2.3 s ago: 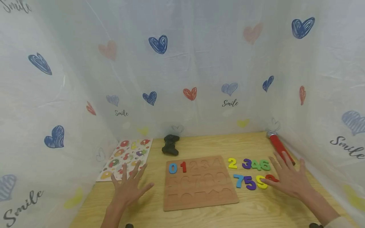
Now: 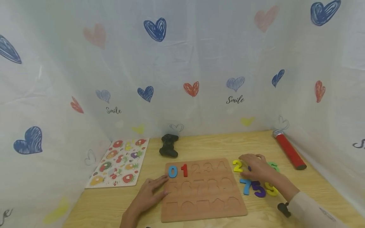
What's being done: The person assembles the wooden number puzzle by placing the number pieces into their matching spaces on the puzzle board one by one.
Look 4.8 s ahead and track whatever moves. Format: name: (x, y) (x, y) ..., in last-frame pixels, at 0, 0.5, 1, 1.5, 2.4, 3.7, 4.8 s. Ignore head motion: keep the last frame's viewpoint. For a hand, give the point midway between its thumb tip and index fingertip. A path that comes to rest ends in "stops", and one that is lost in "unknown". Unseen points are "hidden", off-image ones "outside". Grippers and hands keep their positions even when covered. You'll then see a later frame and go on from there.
yellow number 2 piece: (238, 166) (237, 166) (236, 166) (231, 166) (221, 167) (209, 167) (201, 168)
right hand: (240, 168) (237, 168) (235, 170) (230, 170) (220, 171) (208, 172) (200, 173)

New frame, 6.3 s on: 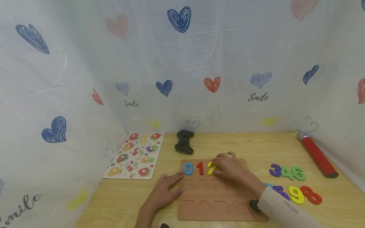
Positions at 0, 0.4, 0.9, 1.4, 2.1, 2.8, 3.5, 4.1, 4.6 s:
right hand: (211, 172) (215, 171) (226, 171) (238, 173) (253, 174) (265, 173) (273, 174) (273, 175) (268, 174)

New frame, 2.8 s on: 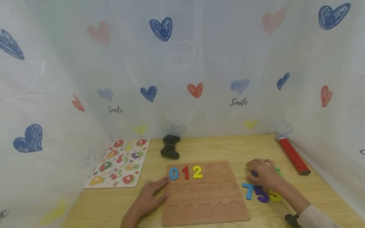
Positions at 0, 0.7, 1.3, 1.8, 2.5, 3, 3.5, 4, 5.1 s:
purple number 3 piece: (255, 172) (257, 170) (256, 171) (250, 169) (241, 169) (234, 168) (229, 169) (225, 169) (217, 170)
right hand: (246, 173) (254, 174) (254, 175) (249, 174) (240, 173) (232, 172) (227, 173) (222, 173) (214, 173)

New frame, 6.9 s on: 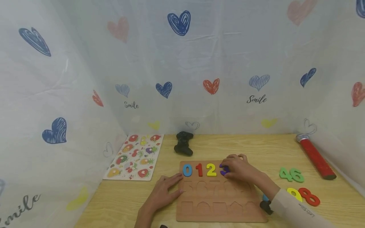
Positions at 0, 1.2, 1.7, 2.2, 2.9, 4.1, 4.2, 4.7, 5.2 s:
green number 4 piece: (285, 174) (285, 174) (285, 174) (285, 174) (287, 173) (282, 172) (280, 171) (273, 170) (265, 169)
right hand: (222, 173) (257, 174) (268, 175) (276, 176) (283, 177) (278, 175) (276, 175) (269, 172) (262, 171)

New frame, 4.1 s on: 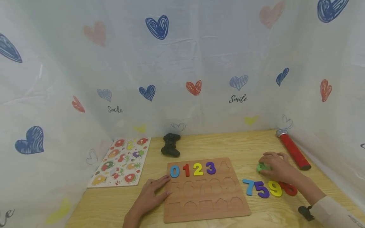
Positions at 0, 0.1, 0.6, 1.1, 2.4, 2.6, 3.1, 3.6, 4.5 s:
green number 4 piece: (262, 167) (261, 166) (254, 165) (247, 165) (232, 165) (230, 166) (227, 166) (224, 166) (224, 166)
right hand: (259, 170) (258, 170) (251, 168) (244, 168) (229, 169) (228, 169) (225, 169) stops

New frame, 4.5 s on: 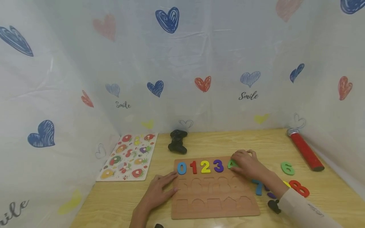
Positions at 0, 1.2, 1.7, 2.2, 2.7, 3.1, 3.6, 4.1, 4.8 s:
purple number 5 piece: (270, 191) (270, 191) (270, 191) (271, 190) (272, 189) (272, 189) (266, 185) (256, 182) (244, 183)
right hand: (230, 167) (253, 176) (260, 183) (265, 189) (267, 193) (266, 193) (262, 188) (251, 186) (240, 186)

